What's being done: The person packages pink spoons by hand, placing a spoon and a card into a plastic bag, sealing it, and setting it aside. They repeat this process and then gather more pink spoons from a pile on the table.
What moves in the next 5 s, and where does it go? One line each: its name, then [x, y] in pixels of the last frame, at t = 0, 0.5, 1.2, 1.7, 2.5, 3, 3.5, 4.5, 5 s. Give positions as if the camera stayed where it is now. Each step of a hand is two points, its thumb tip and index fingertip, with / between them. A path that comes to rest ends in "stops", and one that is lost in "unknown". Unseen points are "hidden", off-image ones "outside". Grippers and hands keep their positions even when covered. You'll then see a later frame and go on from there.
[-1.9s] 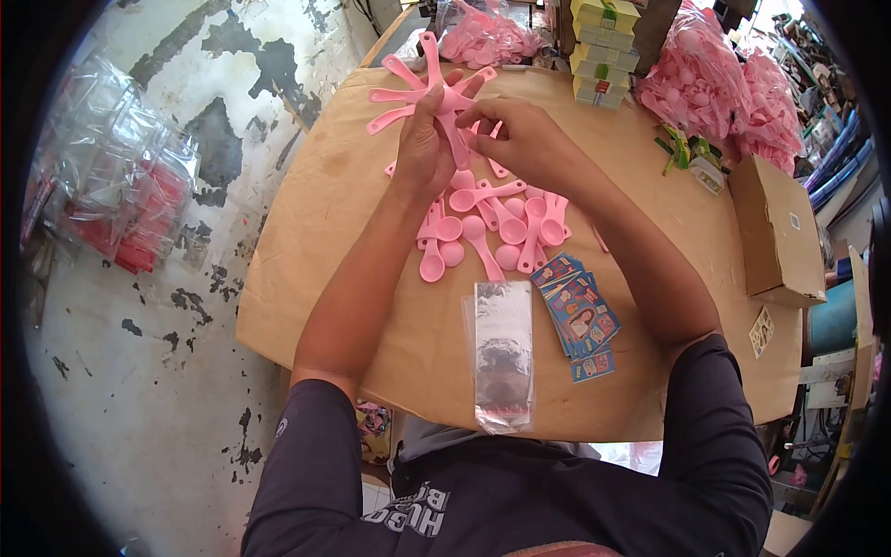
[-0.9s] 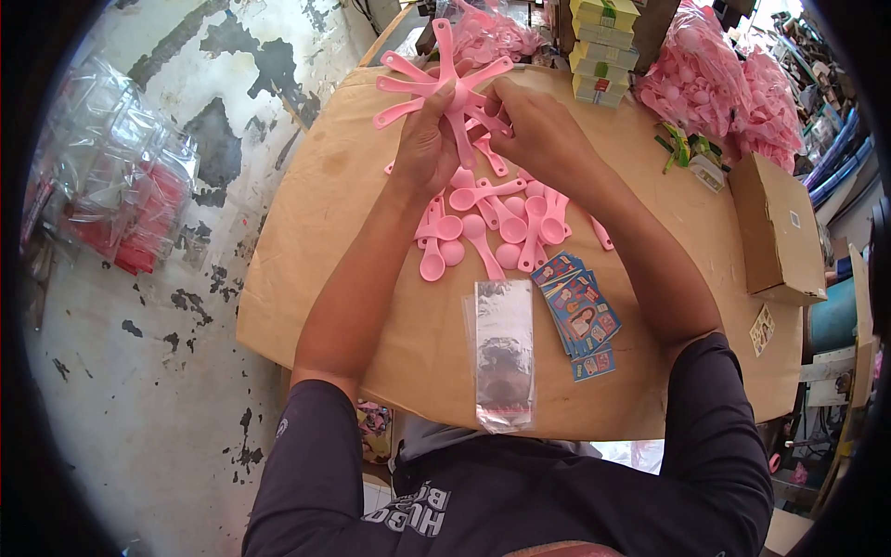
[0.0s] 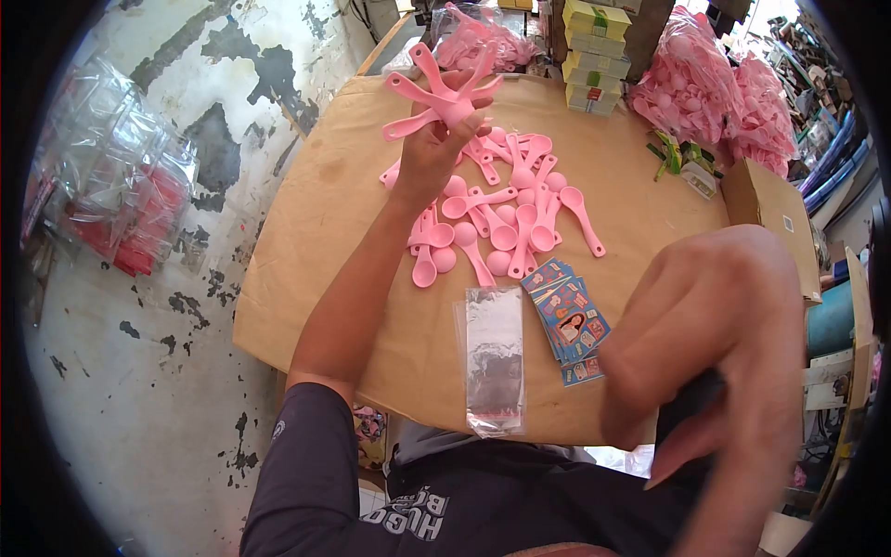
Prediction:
bunch of pink spoons: [450, 102] [455, 106] [429, 111] [436, 111] [453, 111] [462, 179] [457, 187] [471, 187] hidden
left hand: [472, 108]/[466, 78] [465, 102]/[480, 83] [418, 91]/[452, 88] [425, 95]/[460, 93] [503, 121]/[497, 79] [484, 208]/[480, 147] [474, 205]/[469, 164] [463, 261]/[466, 179] [435, 329]/[436, 296]
right hand: [642, 447]/[647, 508] [647, 456]/[705, 518] [617, 420]/[548, 436] [623, 486]/[579, 537] [404, 156]/[389, 133] [472, 191]/[504, 144] [493, 221]/[485, 164] [542, 270]/[541, 225] [494, 410]/[507, 388]

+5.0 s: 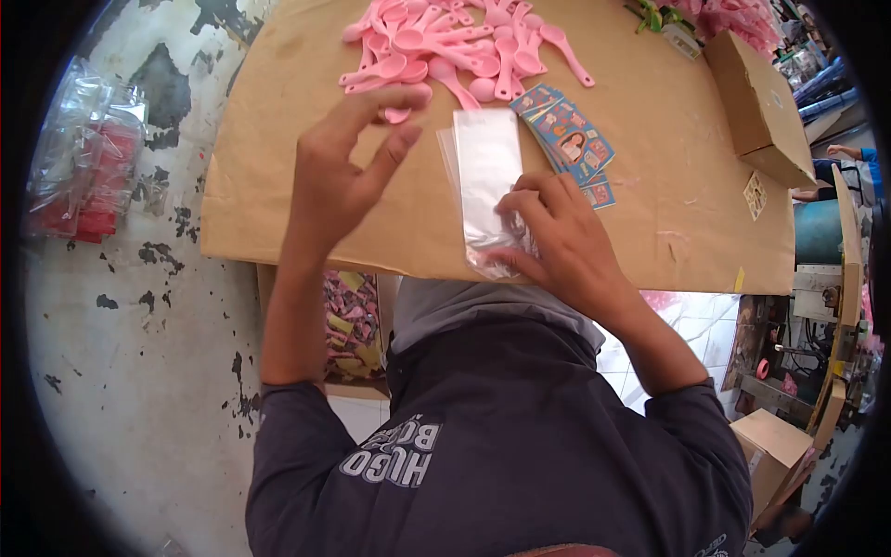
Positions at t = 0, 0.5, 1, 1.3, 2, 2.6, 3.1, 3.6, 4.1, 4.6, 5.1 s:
clear plastic bag: [490, 184] [496, 191] [522, 135] [491, 184] [497, 180] [476, 165] [473, 147] [485, 169] [481, 162] [469, 191] [418, 169]
blue picture card: [574, 142] [574, 142] [574, 142] [574, 142] [571, 124] [629, 107] [550, 191] [534, 212] [508, 180] [479, 205] [417, 171]
left hand: [423, 128]/[422, 91] [478, 244]/[482, 220] [491, 254]/[480, 235] [473, 197]/[501, 201] [510, 203]/[511, 202] [490, 174]/[509, 161] [492, 145]/[499, 107] [499, 166]/[516, 127] [550, 207]/[549, 151] [463, 156]/[445, 81] [401, 129]/[420, 100]
right hand: [502, 240]/[514, 211] [521, 203]/[524, 193] [566, 151]/[569, 148] [508, 234]/[505, 224] [590, 130]/[613, 134] [641, 116]/[641, 104] [576, 189]/[569, 187] [565, 214]/[557, 203] [567, 203]/[568, 190] [513, 213]/[519, 208] [514, 201]/[529, 179]

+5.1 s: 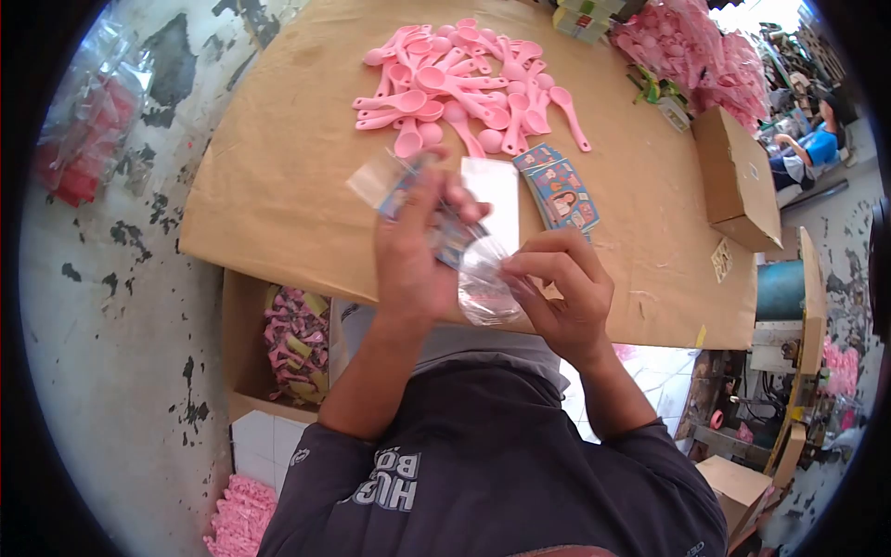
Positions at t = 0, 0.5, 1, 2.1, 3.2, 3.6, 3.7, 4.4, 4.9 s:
clear plastic bag: [425, 209] [343, 226] [362, 205] [468, 253] [510, 272] [523, 276] [518, 277] [520, 283] [493, 265]
blue picture card: [432, 212] [332, 224] [360, 201] [464, 238] [510, 279] [520, 289] [515, 290] [517, 296] [493, 266]
pink plastic spoon: [569, 116] [566, 109] [470, 249] [451, 208] hidden hidden hidden hidden [494, 306]
left hand: [428, 169]/[446, 144] [280, 184]/[314, 161] [298, 168]/[341, 135] [446, 169]/[492, 157] [526, 258]/[526, 183] [528, 274]/[535, 207] [525, 275]/[529, 209] [524, 283]/[529, 211] [501, 234]/[508, 215]
right hand: [516, 254]/[536, 236] [573, 117]/[583, 115] [509, 268]/[499, 247] [513, 240]/[497, 212] [553, 210]/[560, 185] [596, 191]/[605, 178] [630, 181]/[635, 171] [567, 210]/[576, 197] [605, 230]/[597, 218]

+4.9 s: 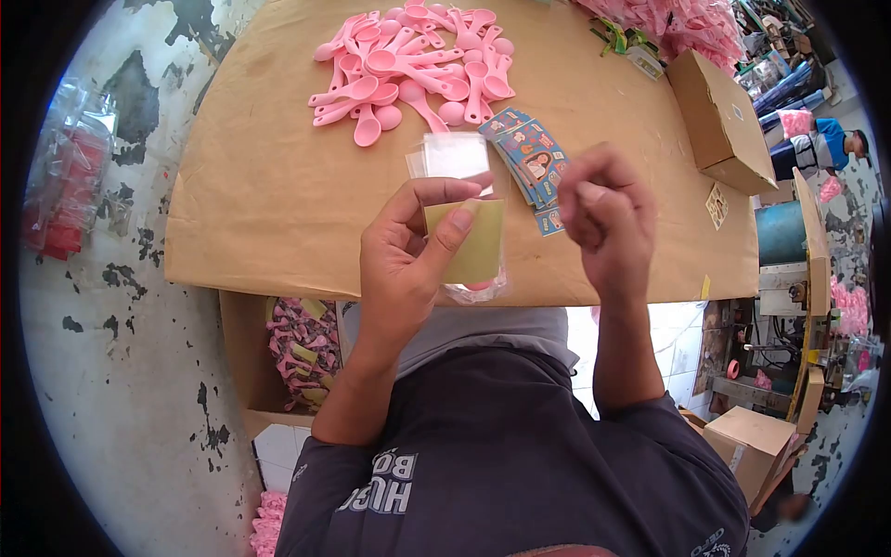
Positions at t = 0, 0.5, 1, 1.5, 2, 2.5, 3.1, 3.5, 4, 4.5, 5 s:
clear plastic bag: [466, 240] [467, 236] [492, 253] [482, 232] [294, 177] stops
blue picture card: [466, 241] [466, 233] [493, 250] [482, 232] [304, 178] stops
pink plastic spoon: [473, 283] [469, 278] [501, 307] [383, 231] [291, 171] stops
clear plastic bag: hidden hidden hidden [452, 174] [468, 212] [479, 211] [473, 245] [430, 237] [374, 212] [386, 215] [382, 231]
blue picture card: [535, 159] [535, 159] [535, 159] [535, 159] [535, 159] [535, 159] [535, 159] [546, 142] [564, 141] [499, 192] [468, 230]
left hand: [466, 205]/[473, 184] [446, 205]/[454, 181] [453, 207]/[460, 193] [471, 235]/[454, 180] [294, 216]/[312, 168] [463, 265]/[467, 243] [453, 213]/[466, 196] [447, 222]/[445, 200] [410, 195]/[419, 186] [424, 192]/[429, 170] [431, 207]/[439, 179]
right hand: [580, 185]/[570, 173] [505, 197]/[503, 189] [544, 207]/[530, 212] [508, 219]/[525, 151] [471, 262]/[479, 233] [517, 198]/[516, 194] [532, 208]/[543, 191] [546, 157]/[566, 156] [583, 154]/[574, 150] [520, 201]/[514, 197] [504, 225]/[503, 218]

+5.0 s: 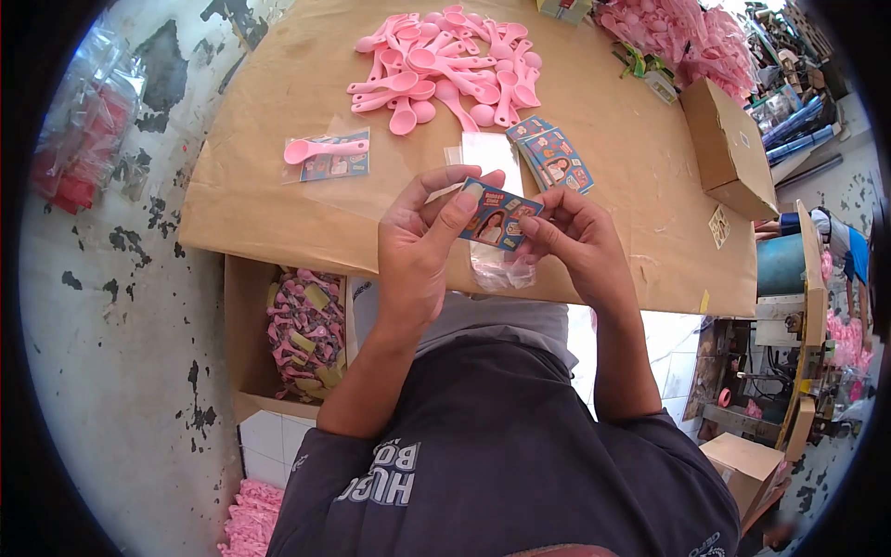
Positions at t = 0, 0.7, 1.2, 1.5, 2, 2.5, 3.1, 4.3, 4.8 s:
clear plastic bag: [418, 206] [455, 223] [420, 202] [336, 190] [352, 222] [368, 208] [368, 209] [458, 186] [454, 173]
blue picture card: [496, 216] [458, 224] [419, 200] [335, 188] [350, 220] [368, 208] [365, 207] [457, 186] [454, 174]
pink plastic spoon: hidden hidden hidden [503, 85] [526, 81] [531, 90] [533, 78] [442, 165] [443, 156]
left hand: [468, 188]/[475, 166] [459, 202]/[451, 149] [418, 165]/[440, 137] [309, 152]/[334, 134] [328, 181]/[360, 162] [348, 167]/[374, 154] [345, 168]/[373, 154] [442, 145]/[472, 129] [454, 136]/[483, 126]
right hand: [528, 215]/[526, 210] [497, 238]/[494, 227] [470, 212]/[498, 206] [532, 158]/[534, 148] [541, 71]/[524, 57] [559, 99]/[570, 88] [565, 85]/[570, 86] [495, 214]/[528, 201] [508, 216]/[528, 180]

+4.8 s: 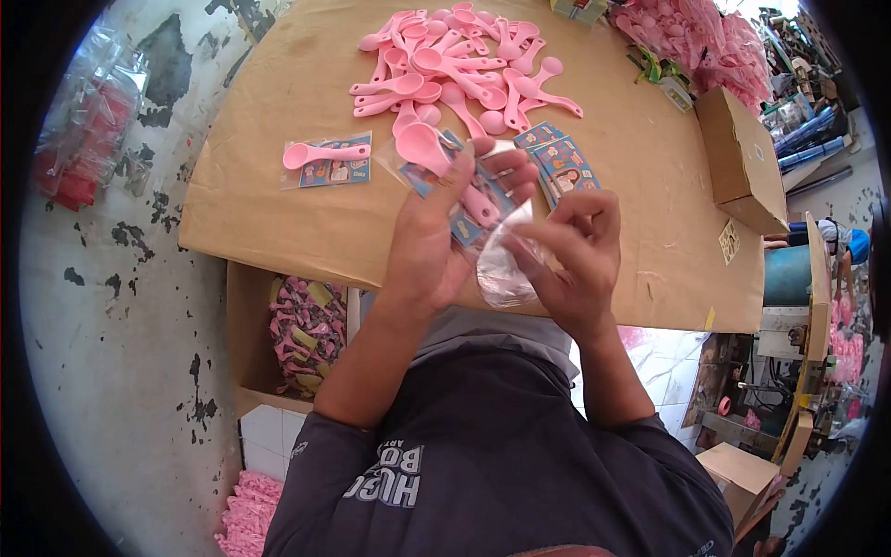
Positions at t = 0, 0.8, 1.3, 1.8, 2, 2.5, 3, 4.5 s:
clear plastic bag: [457, 188] [562, 216] [506, 230] [515, 249] [521, 260] [479, 249] [510, 232] [333, 136]
blue picture card: [457, 188] [540, 214] [504, 249] [514, 266] [518, 274] [476, 254] [508, 232] [351, 140]
pink plastic spoon: [445, 170] [618, 218] [501, 302] [492, 301] [488, 300] [478, 299] [510, 271] [330, 132]
clear plastic bag: hidden hidden hidden hidden hidden [510, 170] [510, 170] [498, 218]
left hand: [458, 149]/[489, 138] [429, 157]/[468, 135] [510, 214]/[502, 156] [525, 244]/[518, 164] [521, 255]/[518, 180] [480, 219]/[482, 197] [508, 210]/[509, 186] [343, 195]/[361, 138]
right hand: [512, 235]/[535, 199] [543, 218]/[545, 189] [551, 193]/[575, 161] [544, 180]/[548, 162] [565, 172]/[574, 158] [717, 181]/[707, 160] [553, 206]/[540, 190] [498, 258]/[514, 242]

